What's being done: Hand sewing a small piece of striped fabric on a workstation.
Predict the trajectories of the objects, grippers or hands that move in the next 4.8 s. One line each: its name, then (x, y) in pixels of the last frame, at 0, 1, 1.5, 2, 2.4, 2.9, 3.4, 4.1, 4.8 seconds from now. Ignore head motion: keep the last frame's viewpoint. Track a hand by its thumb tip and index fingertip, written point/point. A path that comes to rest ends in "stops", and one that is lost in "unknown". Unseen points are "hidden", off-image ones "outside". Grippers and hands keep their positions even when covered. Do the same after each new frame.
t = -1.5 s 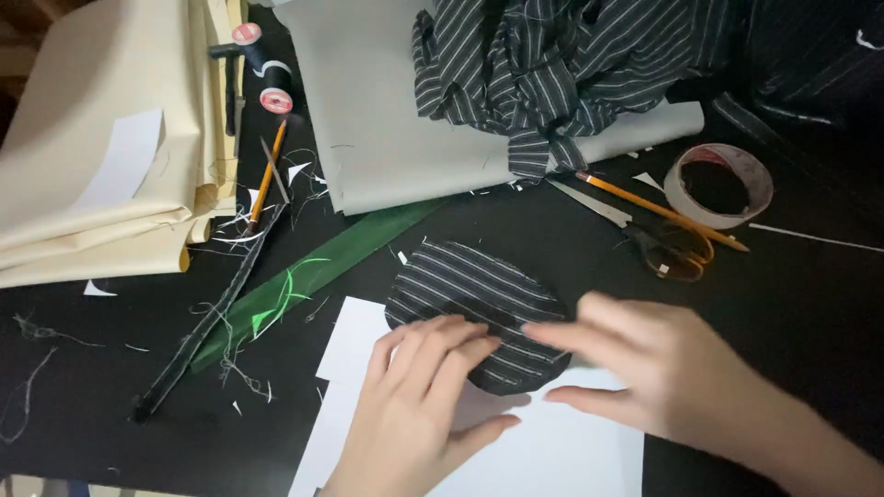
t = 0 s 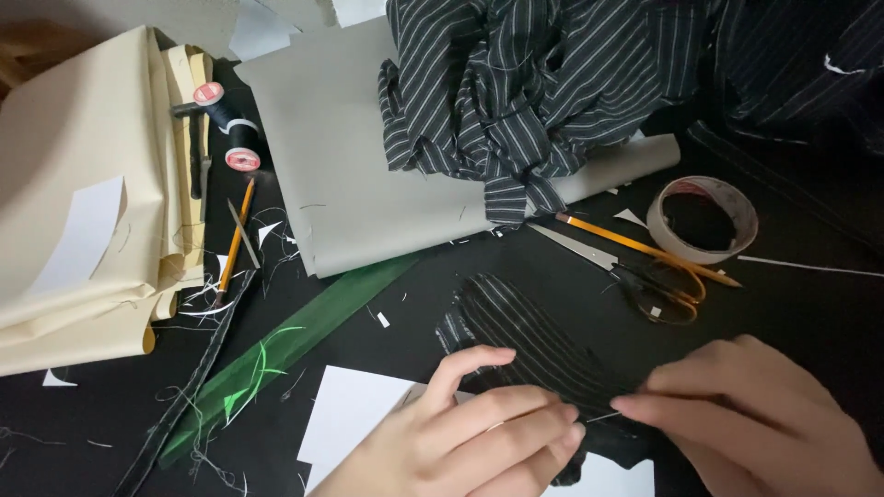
small black striped fabric piece: (546, 359) (551, 379) (551, 378) (545, 375) (564, 393) (566, 441) (561, 444) (588, 436) (587, 430)
thin sewing needle: (602, 417) (610, 430) (608, 435) (611, 433) (611, 428) (610, 422) (609, 415) hidden hidden
left hand: (562, 441)/(566, 442) (557, 454)/(584, 445) (560, 455)/(589, 443) (561, 457)/(595, 435) (576, 453)/(612, 422) (580, 427)/(597, 424) (575, 425)/(592, 412) (604, 385)/(648, 388) (606, 381)/(630, 384)
right hand: (677, 413)/(615, 395) (654, 421)/(615, 409) (661, 420)/(611, 410) (661, 456)/(608, 409) (657, 422)/(615, 413) (625, 403)/(620, 413) (620, 418)/(614, 410) (653, 375)/(637, 368) (645, 366)/(633, 377)

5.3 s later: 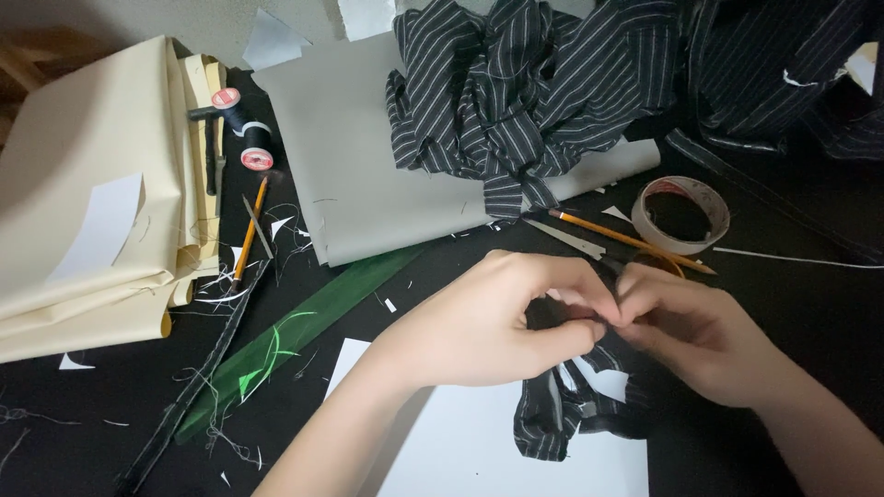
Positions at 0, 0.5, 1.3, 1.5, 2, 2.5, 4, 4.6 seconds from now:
small black striped fabric piece: (573, 380) (569, 377) (564, 374) (566, 381) (547, 375) (545, 378) (552, 374) (568, 371)
left hand: (585, 330)/(616, 325) (575, 342)/(608, 318) (563, 342)/(606, 309) (582, 370)/(600, 342) (538, 364)/(541, 374) (539, 374)/(543, 384) (551, 371)/(578, 371) (575, 341)/(595, 333)
right hand: (622, 332)/(608, 338) (616, 334)/(606, 344) (619, 334)/(607, 346) (620, 340)/(607, 345) (654, 327)/(629, 333) (610, 393)/(593, 394) (625, 405)/(599, 377) (636, 385)/(618, 366)

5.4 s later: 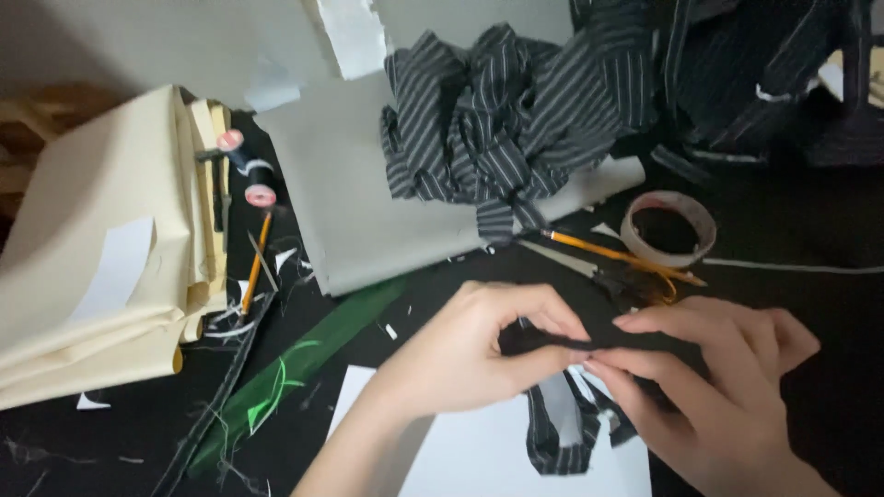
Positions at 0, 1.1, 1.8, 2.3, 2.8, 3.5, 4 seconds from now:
small black striped fabric piece: (566, 380) (597, 332) (596, 356) (460, 376) (456, 346) (466, 348) (481, 326)
thin sewing needle: hidden hidden hidden hidden hidden (495, 295) (503, 270)
left hand: (579, 351)/(582, 340) (575, 400)/(581, 396) (542, 337)/(552, 320) (469, 299)/(463, 295) (452, 272)/(445, 283) (466, 303)/(451, 308) (457, 283)/(439, 305)

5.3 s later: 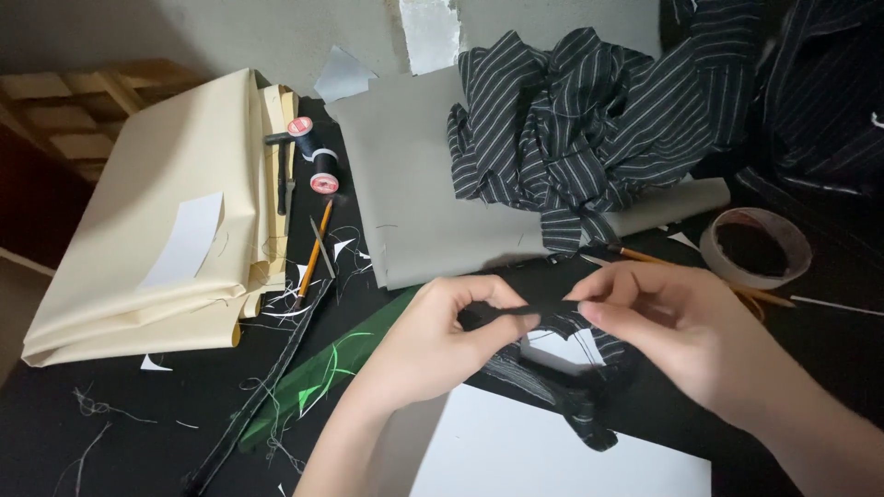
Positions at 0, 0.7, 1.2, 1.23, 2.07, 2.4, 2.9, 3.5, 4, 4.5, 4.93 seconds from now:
small black striped fabric piece: (552, 362) (553, 360) (554, 362) (553, 362) (540, 318) (539, 320) (543, 319) (573, 324) (589, 340) (612, 424) (610, 427)
thin sewing needle: (570, 301) (565, 296) (570, 300) (570, 300) (595, 371) (595, 377) (604, 387) (625, 402) (623, 413) (622, 428) (620, 447)
left hand: (535, 318)/(530, 338) (535, 317)/(532, 332) (537, 323)/(539, 331) (537, 323)/(538, 334) (532, 365)/(574, 381) (526, 381)/(573, 391) (557, 368)/(584, 398) (559, 384)/(607, 402) (572, 389)/(622, 400) (611, 459)/(622, 452) (602, 440)/(598, 443)
right hand: (590, 306)/(607, 336) (583, 304)/(602, 332) (586, 310)/(605, 338) (587, 309)/(607, 338) (642, 403)/(639, 403) (630, 432)/(621, 408) (648, 443)/(624, 401) (717, 400)/(686, 274) (725, 409)/(683, 288) (672, 453)/(660, 490) (690, 405)/(641, 428)

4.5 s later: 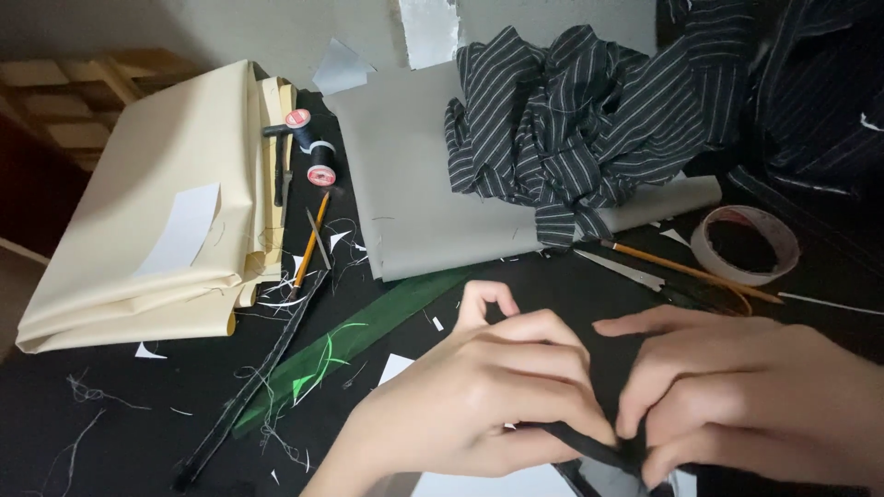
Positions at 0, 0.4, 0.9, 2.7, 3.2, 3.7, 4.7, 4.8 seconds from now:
small black striped fabric piece: (601, 414) (599, 417) (591, 408) (581, 361) (574, 370) (598, 397) (589, 358) (588, 359)
left hand: (599, 447)/(610, 441) (591, 430)/(587, 432) (588, 409)/(579, 402) (535, 301)/(515, 321) (535, 301)/(509, 325) (566, 331)/(568, 336) (563, 314)/(548, 327) (560, 313)/(540, 332)
right hand: (657, 440)/(646, 478) (676, 395)/(629, 418) (609, 430)/(571, 405) unknown

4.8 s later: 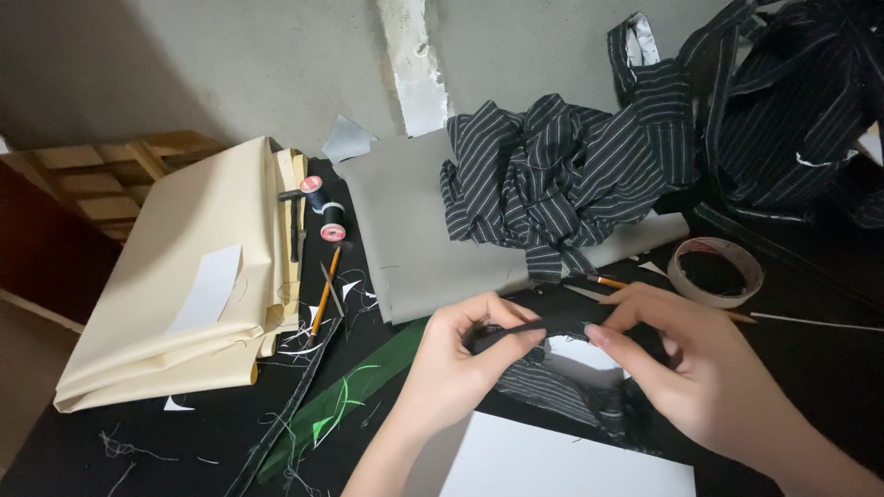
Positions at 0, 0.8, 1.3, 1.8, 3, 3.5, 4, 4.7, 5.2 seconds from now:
small black striped fabric piece: (566, 370) (572, 365) (569, 364) (561, 360) (560, 367) (580, 377) (602, 388) (585, 415) (553, 407)
thin sewing needle: hidden hidden (582, 334) (576, 335) hidden hidden hidden (594, 412) hidden
left hand: (537, 331)/(522, 347) (536, 337)/(498, 358) (539, 345)/(511, 362) (539, 343)/(507, 364) (564, 387)/(577, 405) unknown
right hand: (597, 334)/(608, 361) (594, 338)/(605, 364) (595, 351)/(611, 372) (592, 349)/(615, 376) (700, 417)/(655, 347) unknown

